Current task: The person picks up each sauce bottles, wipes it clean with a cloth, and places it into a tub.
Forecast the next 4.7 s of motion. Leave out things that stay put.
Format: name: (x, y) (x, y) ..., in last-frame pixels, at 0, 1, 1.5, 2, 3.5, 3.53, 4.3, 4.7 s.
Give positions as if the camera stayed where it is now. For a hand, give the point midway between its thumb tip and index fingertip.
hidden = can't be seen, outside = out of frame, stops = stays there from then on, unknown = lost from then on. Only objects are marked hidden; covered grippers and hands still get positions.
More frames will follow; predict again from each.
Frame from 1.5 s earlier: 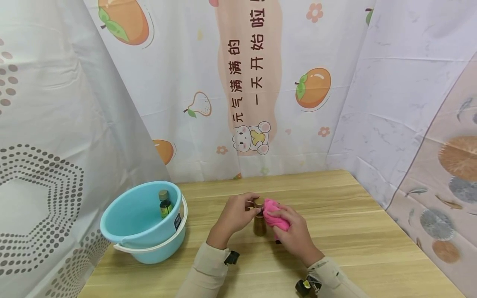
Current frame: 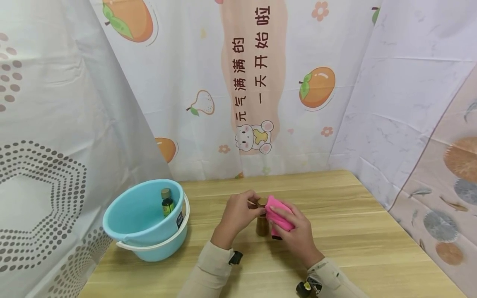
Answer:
pink cloth: (278, 214) (278, 217) (277, 216) (277, 216) (276, 218) (276, 218) (274, 225) (273, 227)
right hand: (270, 218) (269, 223) (269, 223) (269, 223) (270, 226) (270, 226) (267, 234) (266, 238)

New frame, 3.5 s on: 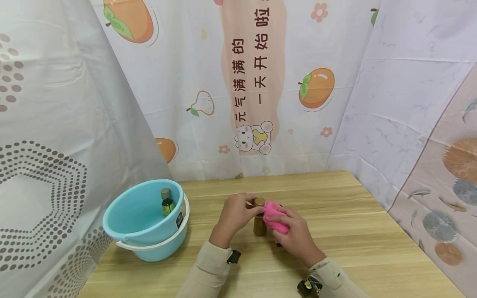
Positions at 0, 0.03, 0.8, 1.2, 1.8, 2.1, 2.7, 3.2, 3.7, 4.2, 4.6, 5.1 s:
brown sauce bottle with gold cap: (259, 221) (259, 221) (257, 221) (255, 220) (228, 196) (201, 184) (160, 186) (154, 197) (154, 206) (154, 211) stops
pink cloth: (275, 219) (275, 218) (273, 226) (273, 227) (272, 227) (272, 227) (273, 227) (272, 227) (272, 227) (272, 227) (272, 227) (303, 214)
left hand: (262, 206) (262, 206) (261, 207) (256, 207) (226, 182) (198, 170) (152, 168) (146, 183) (147, 192) (148, 199) (147, 202) (143, 201)
right hand: (269, 226) (269, 226) (266, 234) (265, 238) (265, 239) (265, 239) (264, 238) (264, 238) (264, 238) (263, 238) (266, 234) (300, 218)

